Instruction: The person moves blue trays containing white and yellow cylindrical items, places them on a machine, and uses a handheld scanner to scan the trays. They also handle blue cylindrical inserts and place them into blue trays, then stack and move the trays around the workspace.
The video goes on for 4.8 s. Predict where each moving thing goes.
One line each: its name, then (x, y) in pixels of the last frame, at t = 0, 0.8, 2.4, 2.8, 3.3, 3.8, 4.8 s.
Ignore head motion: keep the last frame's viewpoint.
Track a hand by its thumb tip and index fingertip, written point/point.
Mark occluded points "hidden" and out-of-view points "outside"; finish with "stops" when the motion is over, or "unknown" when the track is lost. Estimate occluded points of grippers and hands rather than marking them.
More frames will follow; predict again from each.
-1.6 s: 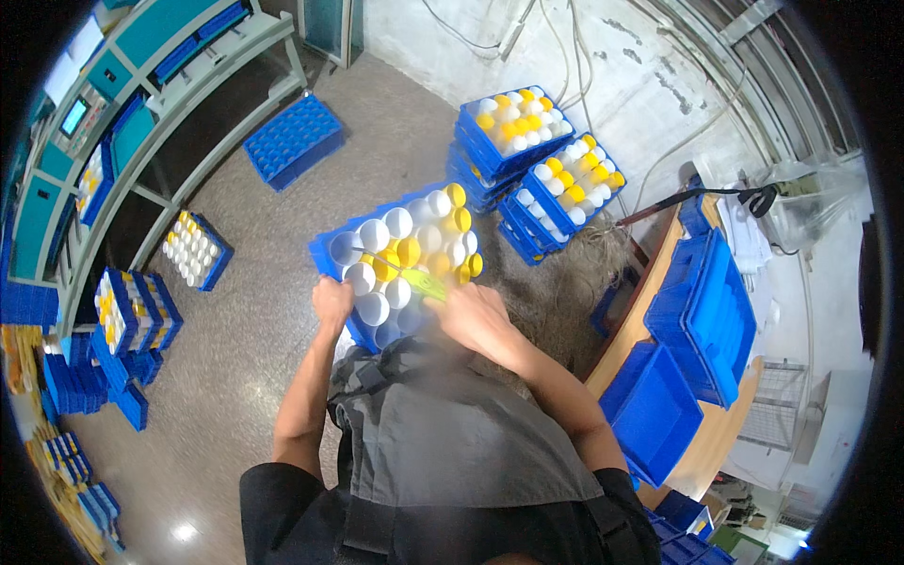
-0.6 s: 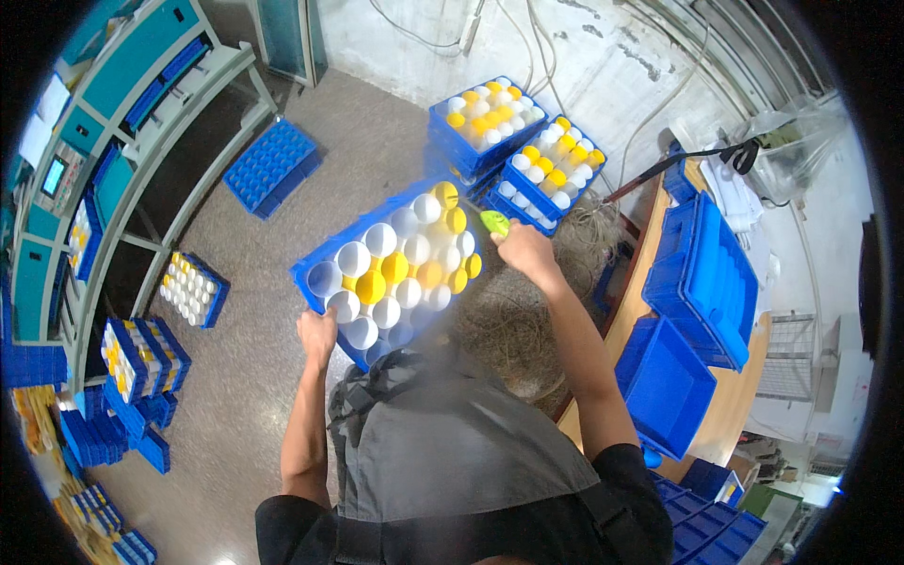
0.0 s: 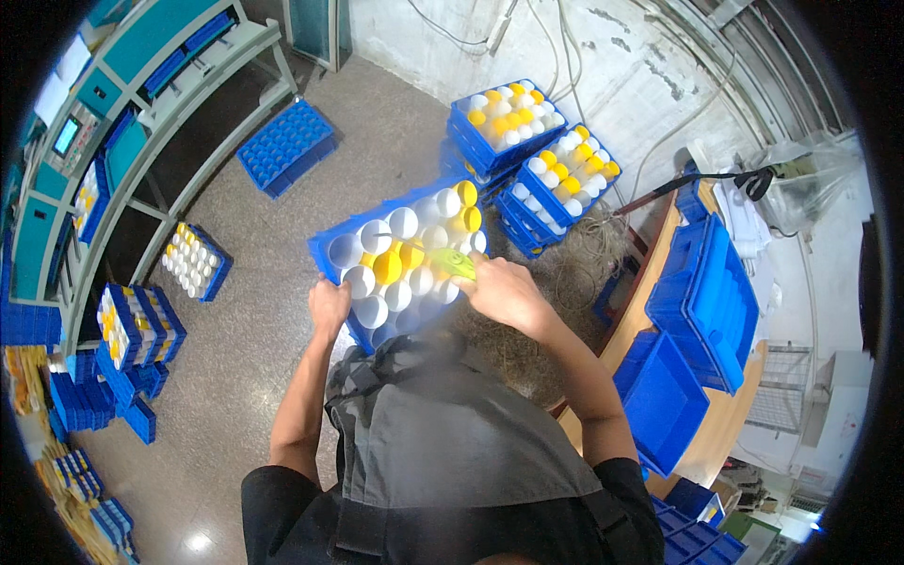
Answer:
blue tray of white and yellow cups: (401, 260) (384, 256) (245, 215) (150, 187) (127, 166) (116, 147) (114, 150)
green air blow gun: (453, 263) (536, 263) hidden hidden hidden hidden hidden
left hand: (344, 284)/(333, 291) (320, 290)/(317, 302) (206, 271)/(210, 272) (145, 222)/(148, 222) (120, 185)/(125, 192) (98, 162)/(91, 162) (62, 106)/(56, 110)
right hand: (458, 280)/(474, 265) (534, 275)/(551, 265) (272, 140)/(267, 118) (256, 114)/(262, 112) (215, 112)/(222, 111) (188, 119)/(195, 119) (171, 119)/(177, 119)

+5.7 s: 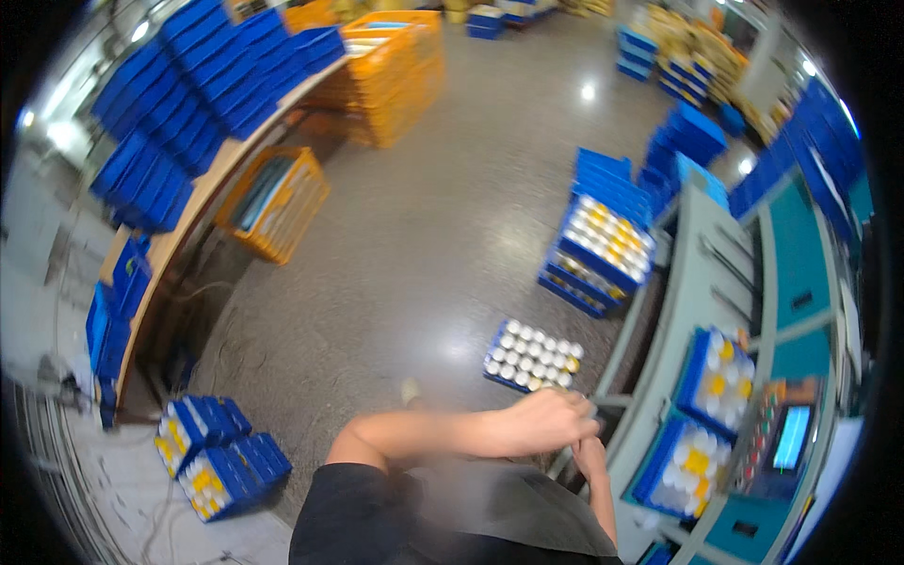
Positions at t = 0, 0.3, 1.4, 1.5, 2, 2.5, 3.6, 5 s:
green air blow gun: hidden (130, 264) (130, 264) (130, 264) (130, 264) (120, 263) hidden (109, 286)
short stack of blue cups: hidden (144, 239) (144, 239) (144, 239) (144, 239) hidden (142, 242) (108, 270)
left hand: (564, 441)/(568, 431) (374, 373)/(375, 363) (255, 251)/(251, 257) (234, 259)/(230, 266) (173, 286)/(174, 292) (145, 269)/(148, 268) (128, 317)/(120, 313) (104, 287)/(101, 275)
right hand: (571, 437)/(573, 430) (498, 368)/(501, 360) (290, 199)/(293, 201) (263, 218)/(266, 222) (139, 254)/(140, 252) (124, 264)/(126, 264) (145, 244)/(149, 238) (115, 256)/(120, 267)

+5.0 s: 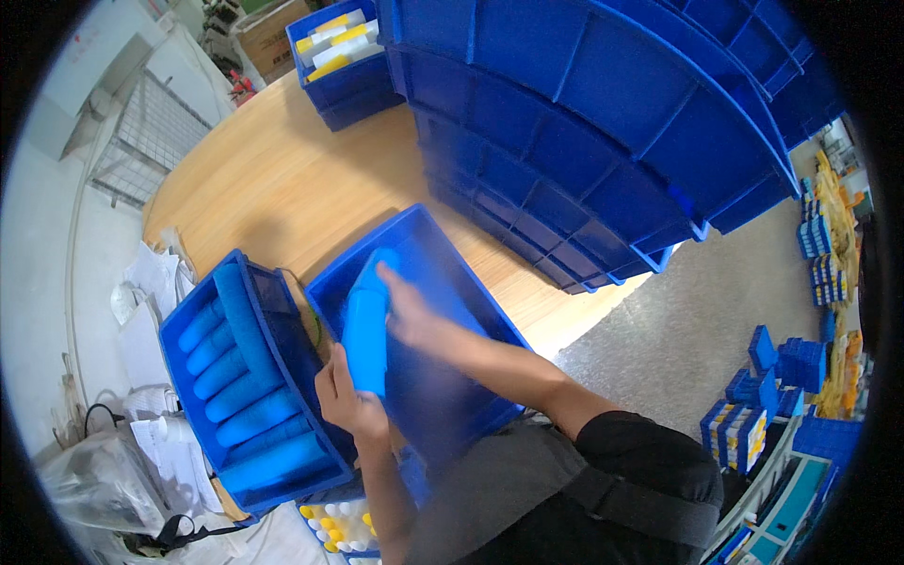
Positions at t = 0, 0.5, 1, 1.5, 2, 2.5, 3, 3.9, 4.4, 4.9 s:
short stack of blue cups: (367, 328) (364, 319) (360, 268) stops
long stack of blue cups: (246, 322) (246, 322) (235, 312) (340, 417) (367, 409) (385, 400) (389, 410) (400, 387) (382, 363) (410, 397)
left hand: (344, 376)/(337, 344) (358, 326)/(349, 304) (260, 329)/(234, 337) (330, 413)/(345, 379) (356, 404)/(384, 393) (375, 395)/(399, 381) (374, 403)/(399, 390) (407, 389)/(414, 375) (416, 399)/(377, 381) (436, 436)/(409, 414)
right hand: (379, 265)/(366, 282) (403, 245)/(396, 257) (409, 301)/(404, 299) (380, 383)/(349, 353) (355, 342)/(347, 366) (371, 324)/(358, 343) (372, 292)/(361, 326) (413, 281)/(394, 302) (364, 324)/(364, 332) (387, 333)/(384, 343)

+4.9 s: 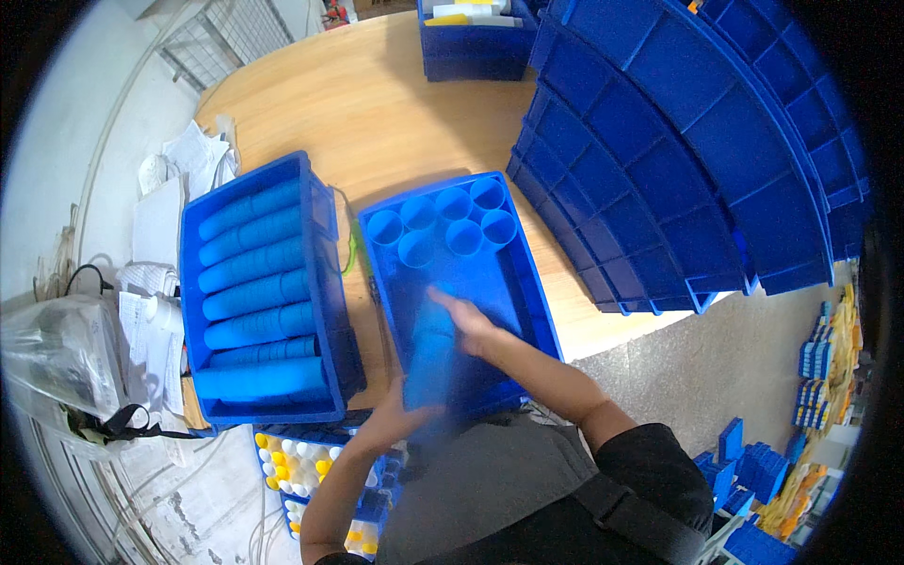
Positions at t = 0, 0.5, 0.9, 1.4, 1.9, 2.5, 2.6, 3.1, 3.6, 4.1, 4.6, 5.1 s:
long stack of blue cups: (431, 356) (449, 342) (453, 351) (451, 359) (474, 320) (518, 267) (487, 232) hidden hidden hidden hidden hidden
long stack of blue cups: (260, 380) (260, 380) (260, 380) (260, 380) (260, 380) (260, 380) (262, 379) (223, 397) (405, 448) (428, 442) (417, 439) (410, 439)
left hand: (440, 404)/(415, 374) (428, 373)/(421, 373) (430, 382)/(422, 382) (434, 395)/(423, 403) (417, 357)/(402, 362) (345, 329)/(324, 327) (260, 372)/(235, 377) (195, 441)/(184, 406) (414, 410)/(440, 405) (461, 404)/(464, 406) (433, 406)/(439, 412) (424, 428)/(424, 427)
right hand: (425, 286)/(415, 296) (455, 294)/(432, 309) (493, 297)/(453, 311) (459, 325)/(432, 339) (473, 283)/(447, 303) (530, 260)/(519, 245) (486, 266)/(475, 242) (321, 405)/(286, 376) (456, 363)/(438, 357) (472, 364)/(451, 372) (457, 340)/(431, 351) (441, 368)/(421, 377)

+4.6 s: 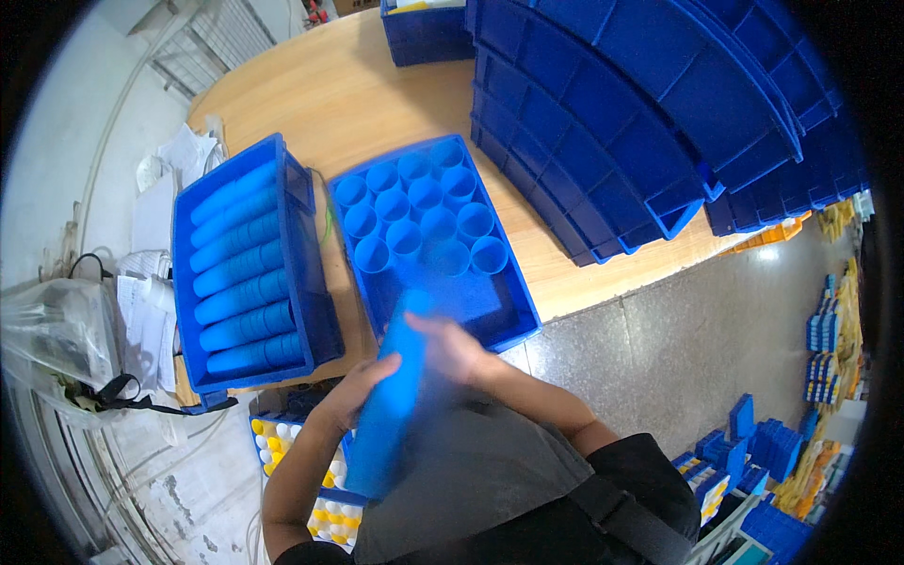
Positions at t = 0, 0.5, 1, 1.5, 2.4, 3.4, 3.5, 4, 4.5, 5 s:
blue plastic tray: (431, 247) (431, 247) (431, 247) (431, 247) (431, 247) (431, 247) (431, 247) (431, 247) (443, 336) (463, 537)
long stack of blue cups: (388, 395) (384, 399) (412, 400) (402, 408) (425, 381) (396, 373) (355, 359) hidden hidden hidden
blue cup: hidden hidden hidden hidden hidden hidden (409, 339) (405, 406) (503, 293) (423, 509)
left hand: (394, 350)/(408, 365) (389, 377)/(397, 386) (424, 397)/(410, 384) (406, 411)/(400, 394) (405, 389)/(409, 357) (353, 364)/(370, 349) (317, 368)/(328, 346) (379, 408)/(401, 403) (443, 410)/(440, 393) (501, 547)/(506, 545)
right hand: (420, 288)/(398, 303) (408, 319)/(392, 333) (437, 325)/(423, 330) (421, 328)/(403, 343) (452, 377)/(440, 343) (431, 381)/(412, 335) (429, 356)/(430, 306) (446, 394)/(417, 357) (500, 293)/(506, 244) (448, 488)/(422, 466)

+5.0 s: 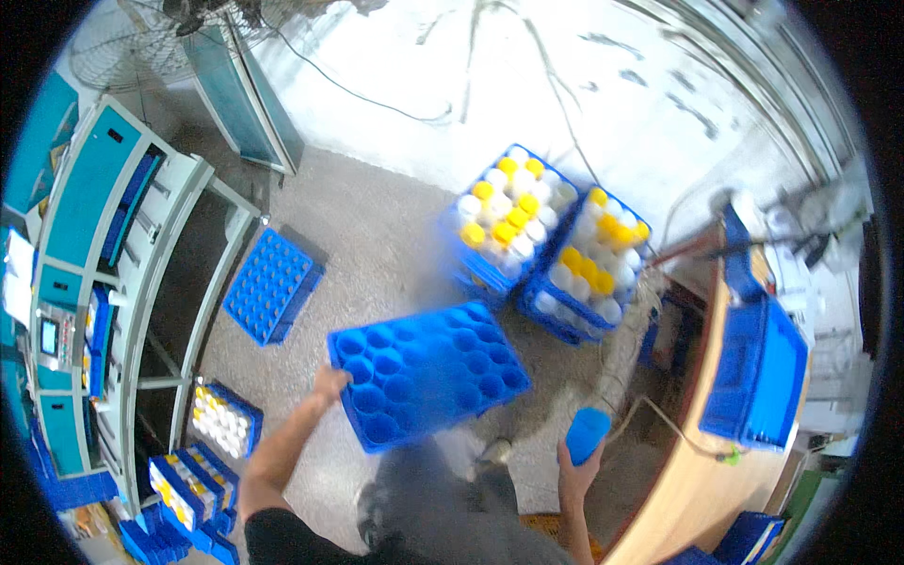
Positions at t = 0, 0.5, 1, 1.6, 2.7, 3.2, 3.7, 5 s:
blue plastic tray: (427, 373) (353, 239) (356, 186) hidden hidden hidden hidden hidden
blue cup: (588, 434) (478, 392) (471, 400) (643, 440) (737, 451) (717, 525) (703, 537) (703, 537)
long stack of blue cups: hidden hidden hidden hidden (757, 374) (757, 374) (724, 362) (717, 492)
left hand: (352, 377)/(348, 381) (343, 279)/(343, 286) (381, 299)/(379, 296) (638, 433)/(632, 431) (740, 441)/(740, 442) (745, 462)/(752, 452) (753, 333)/(758, 310) (741, 502)/(716, 503)
right hand: (562, 448)/(594, 435) (456, 396)/(481, 395) (449, 400)/(485, 406) unknown

